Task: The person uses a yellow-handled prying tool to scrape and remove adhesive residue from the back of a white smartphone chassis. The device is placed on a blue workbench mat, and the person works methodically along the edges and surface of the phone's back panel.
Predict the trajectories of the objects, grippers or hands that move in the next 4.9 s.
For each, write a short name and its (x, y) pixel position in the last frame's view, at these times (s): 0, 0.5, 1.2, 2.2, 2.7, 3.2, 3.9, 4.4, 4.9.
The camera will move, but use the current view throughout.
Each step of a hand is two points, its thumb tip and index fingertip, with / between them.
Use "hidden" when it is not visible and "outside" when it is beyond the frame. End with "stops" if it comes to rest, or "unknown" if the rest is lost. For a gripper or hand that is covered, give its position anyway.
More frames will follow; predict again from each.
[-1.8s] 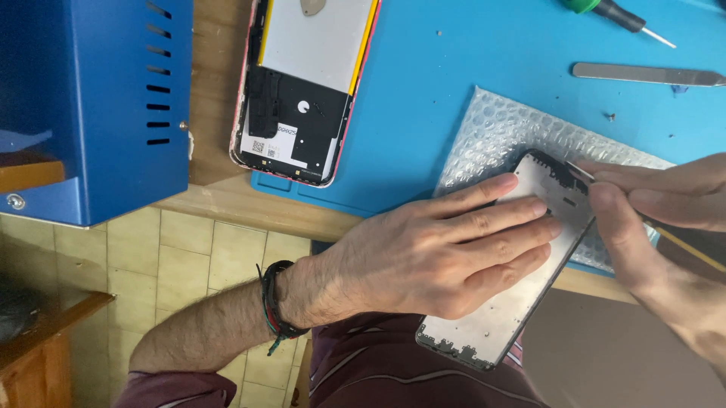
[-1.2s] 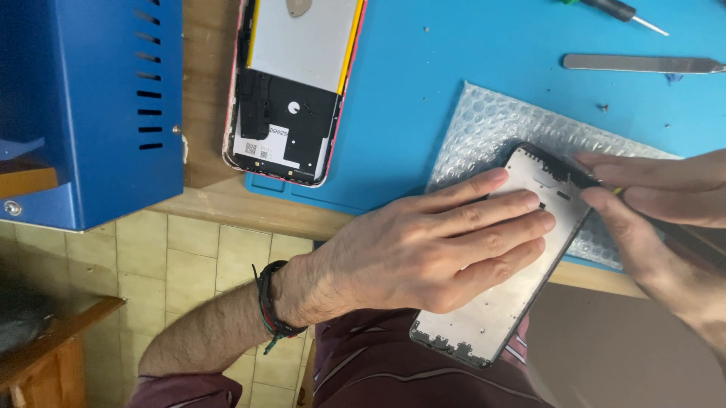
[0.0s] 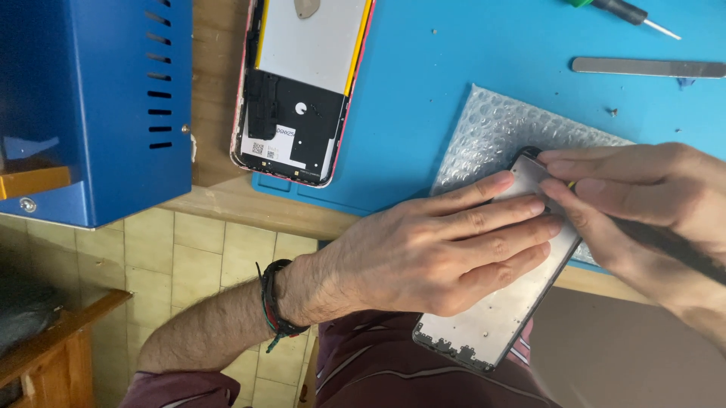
white smartphone chassis with black rim: (508, 261) (507, 262) (511, 265) (513, 270) (514, 267) (527, 277) (566, 231) (547, 231) (571, 224)
yellow and black prying tool: (647, 231) (650, 234) hidden (563, 221) (651, 232) outside (668, 352) (643, 370) (658, 359)
left hand: (519, 251)/(550, 241) (518, 251)/(550, 242) (519, 247)/(552, 248) (512, 246)/(548, 252) (520, 246)/(555, 249) (541, 258)/(573, 254) (423, 178)/(535, 168) (633, 284)/(660, 253) (638, 258)/(651, 241)
right hand: (558, 192)/(561, 198) (554, 187)/(559, 203) (626, 171)/(625, 156) (603, 142)/(544, 147) unknown

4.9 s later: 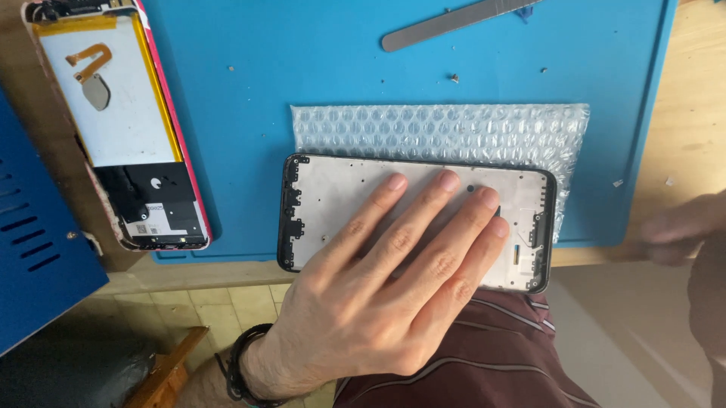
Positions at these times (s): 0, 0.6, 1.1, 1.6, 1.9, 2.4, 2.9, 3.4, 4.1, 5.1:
white smartphone chassis with black rim: (417, 223) (414, 221) (414, 221) (411, 224) (407, 224) (398, 220) (400, 223) (400, 224) (410, 222) (408, 222)
yellow and black prying tool: (607, 328) (639, 305) (634, 311) (648, 265) (601, 217) (603, 253) (641, 236) (613, 223) (573, 203) (549, 186)
left hand: (500, 242)/(502, 222) (485, 244)/(497, 219) (470, 261)/(493, 220) (468, 268)/(489, 228) (455, 284)/(482, 231) (448, 297)/(468, 235) (448, 295)/(470, 237) (456, 289)/(472, 244) (484, 255)/(491, 239) (475, 263)/(487, 239)

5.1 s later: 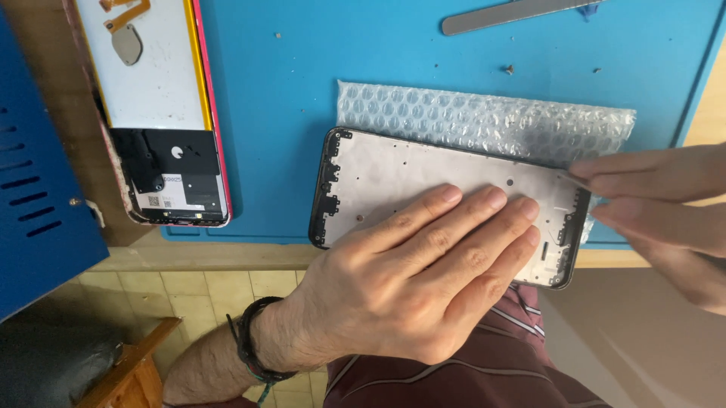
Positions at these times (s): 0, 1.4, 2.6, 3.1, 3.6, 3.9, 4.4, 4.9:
white smartphone chassis with black rim: (450, 207) (426, 205) (429, 198) stops
yellow and black prying tool: (584, 185) (604, 247) (550, 228) (590, 210) (567, 197) (547, 205) (670, 214) (611, 228)
left hand: (522, 253)/(535, 229) (477, 272)/(494, 234) (466, 249)/(468, 238) (476, 260)/(484, 233) (473, 256)/(493, 224) (475, 259)/(495, 225) (485, 262)/(502, 226) (494, 268)/(510, 222)
right hand: (609, 227)/(597, 215) (514, 185)/(498, 181) (484, 185)/(446, 164) (519, 185)/(498, 180) (478, 161)/(481, 178) (468, 169)/(452, 168) (572, 182)/(551, 181) (539, 192)/(504, 168)

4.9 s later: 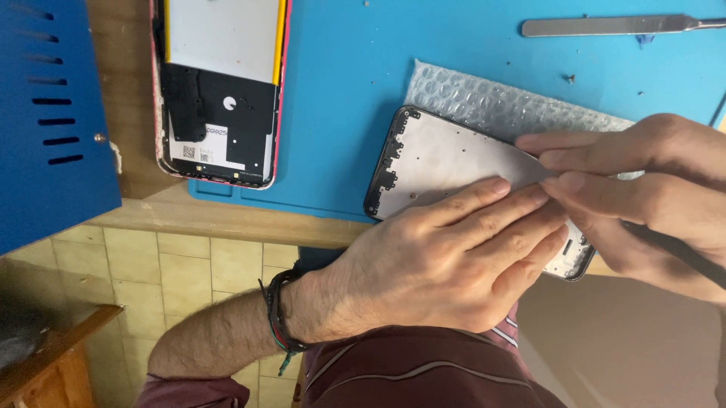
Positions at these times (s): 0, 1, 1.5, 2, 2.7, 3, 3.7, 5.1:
white smartphone chassis with black rim: (491, 193) (485, 193) (485, 192) (491, 195) (487, 195) (489, 194) (491, 196) (510, 200)
yellow and black prying tool: (649, 236) (575, 219) (527, 223) (547, 232) (616, 218) (622, 229) (638, 262) (623, 215)
left hand: (548, 261)/(564, 221) (524, 243)/(530, 219) (520, 241)/(505, 241) (511, 238)/(504, 249) (530, 244)/(534, 226) (536, 253)/(549, 225) (542, 256)/(558, 226) (576, 268)/(585, 235)
right hand: (575, 202)/(560, 172) (487, 158)/(489, 175) (470, 166)/(457, 153) (487, 166)/(467, 164) (544, 173)/(523, 153) (642, 231)/(631, 223) (552, 211)/(533, 186) (615, 224)/(599, 191)

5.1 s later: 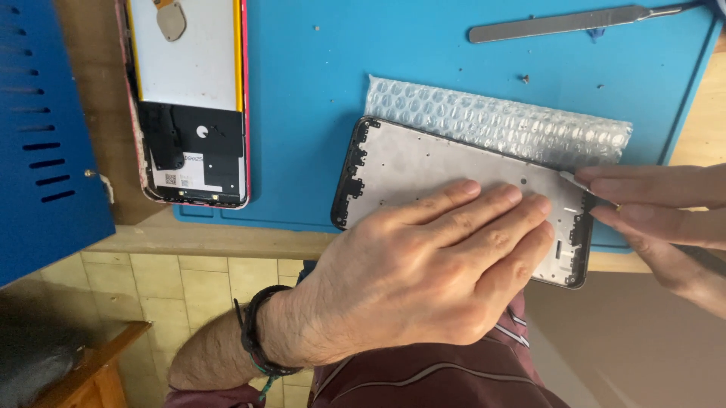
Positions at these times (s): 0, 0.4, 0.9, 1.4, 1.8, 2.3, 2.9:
yellow and black prying tool: (613, 204) (591, 200) (576, 188) (582, 186) (649, 215) (624, 171) (678, 208)
left hand: (530, 265)/(541, 232) (532, 260)/(545, 231) (523, 248)/(536, 234) (526, 251)/(537, 231) (524, 256)/(535, 230) stops
right hand: (605, 214)/(587, 181) (624, 230)/(580, 194) (630, 233)/(592, 203) (608, 212)/(575, 180) (585, 211)/(550, 183) (626, 190)/(619, 175) (590, 201)/(560, 179)

